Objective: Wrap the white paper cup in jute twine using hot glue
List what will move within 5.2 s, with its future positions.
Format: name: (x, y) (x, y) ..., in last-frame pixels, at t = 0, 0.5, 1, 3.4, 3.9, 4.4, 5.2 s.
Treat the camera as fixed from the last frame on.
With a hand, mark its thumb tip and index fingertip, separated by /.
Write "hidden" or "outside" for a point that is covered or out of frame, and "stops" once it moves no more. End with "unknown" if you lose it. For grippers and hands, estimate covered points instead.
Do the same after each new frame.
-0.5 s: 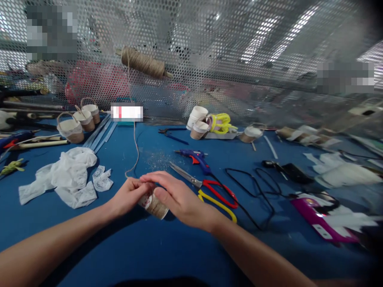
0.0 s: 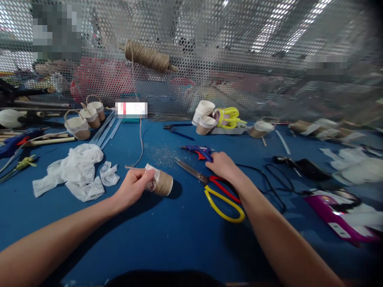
blue hot glue gun: (202, 152) (219, 154) (198, 183) (198, 187) (200, 184) (200, 180) (199, 179)
right hand: (203, 156)/(205, 156) (204, 165)/(204, 167) (200, 191)/(188, 195) (193, 191)/(192, 194) (196, 187)/(192, 194) (205, 185)/(193, 190) (203, 186)/(190, 187)

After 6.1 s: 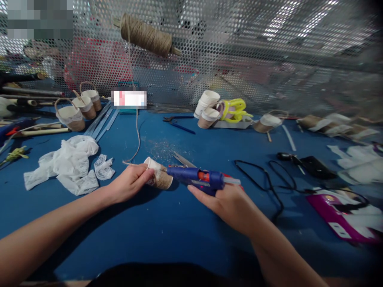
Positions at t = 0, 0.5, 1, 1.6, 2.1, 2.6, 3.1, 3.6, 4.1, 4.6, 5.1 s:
twine-wrapped white paper cup: (159, 175) (159, 175) (159, 174) (158, 174) (159, 174) (159, 174) (158, 173) (159, 175) (159, 175) (162, 177) (168, 194)
blue hot glue gun: (199, 178) (196, 173) (200, 180) (198, 183) (195, 173) (197, 178) (194, 187) (196, 173) (194, 167) (203, 146) (205, 149)
left hand: (153, 169)/(153, 184) (153, 172)/(155, 184) (153, 170)/(150, 184) (153, 168)/(149, 183) (153, 171)/(152, 185) (153, 169)/(152, 183) (153, 167)/(150, 181) (153, 170)/(153, 182) (154, 170)/(154, 182) (155, 173)/(154, 187) (160, 184)/(156, 197)
right hand: (205, 186)/(188, 186) (193, 176)/(185, 183) (200, 186)/(189, 190) (195, 189)/(188, 194) (189, 179)/(186, 184) (205, 184)/(189, 188) (208, 195)/(187, 197) (191, 181)/(193, 191) (187, 175)/(200, 188) (202, 145)/(210, 155) (139, 167)/(148, 179)

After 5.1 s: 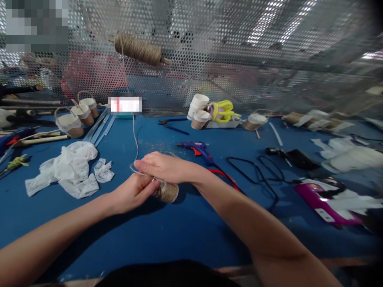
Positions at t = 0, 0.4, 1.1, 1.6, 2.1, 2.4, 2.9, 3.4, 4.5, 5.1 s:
twine-wrapped white paper cup: (166, 191) (165, 186) (167, 188) (168, 189) (169, 187) (169, 187) (169, 185) (156, 173) stops
jute twine strand: (137, 151) (133, 152) (151, 148) (150, 148) (149, 150) (148, 151) (146, 152) (141, 146) stops
left hand: (158, 182)/(155, 195) (157, 176)/(154, 189) (158, 179)/(157, 193) (158, 181)/(160, 194) (157, 183)/(156, 197) (156, 183)/(156, 197) (156, 181)/(157, 194) (151, 165)/(158, 170) (156, 179)/(158, 172) (154, 176)/(157, 173)
right hand: (137, 166)/(146, 177) (153, 159)/(151, 162) (169, 159)/(174, 161) (166, 160)/(171, 163) (165, 163)/(169, 165) (164, 165)/(167, 168) (164, 160)/(165, 169) (163, 172)/(161, 165) (164, 184)/(165, 163) (162, 191)/(162, 167)

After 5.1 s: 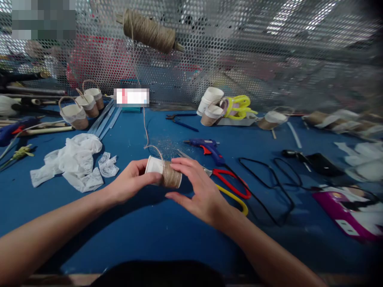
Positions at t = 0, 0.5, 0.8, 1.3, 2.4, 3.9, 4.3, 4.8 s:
twine-wrapped white paper cup: (163, 173) (170, 193) (169, 192) (163, 175) (158, 170) stops
blue hot glue gun: (206, 147) (206, 147) (206, 147) (207, 146) hidden (197, 181) stops
jute twine strand: (148, 145) (148, 151) (143, 150) (139, 145) (141, 143) stops
left hand: (162, 176)/(165, 172) (168, 184)/(159, 198) (167, 180)/(156, 197) (159, 168)/(158, 184) (157, 162)/(158, 175) (156, 163)/(154, 177) stops
right hand: (170, 192)/(171, 166) (182, 188)/(161, 174) (180, 188)/(158, 176) (212, 154)/(210, 152) unknown

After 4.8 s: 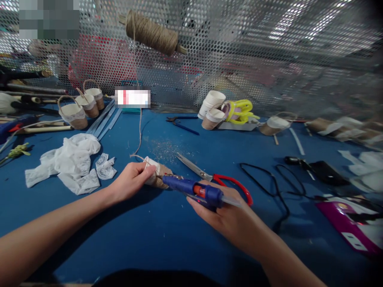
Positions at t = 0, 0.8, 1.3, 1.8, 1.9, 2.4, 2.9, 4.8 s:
blue hot glue gun: (196, 190) (199, 189) (200, 187) (201, 182) (201, 182) (200, 188) (201, 187) (199, 177)
right hand: (190, 198)/(195, 202) (192, 198)/(193, 198) (194, 196)/(193, 198) (196, 190)/(194, 195) (196, 190)/(195, 196) (195, 196)/(196, 202) (195, 195)/(197, 202) (193, 186)/(201, 199)

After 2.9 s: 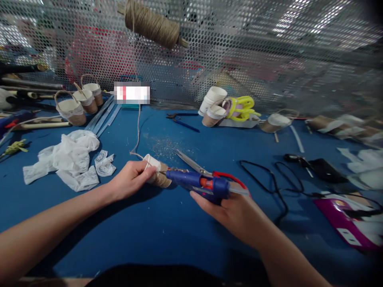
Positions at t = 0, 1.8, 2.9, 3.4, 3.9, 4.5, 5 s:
blue hot glue gun: (201, 184) (199, 174) (201, 179) (200, 176) (201, 179) (200, 185) (200, 183)
right hand: (194, 192)/(197, 198) (193, 183)/(201, 196) (197, 187)/(195, 193) (194, 182)/(193, 187) (197, 185)/(196, 192) (195, 194)/(195, 201) (196, 192)/(197, 198)

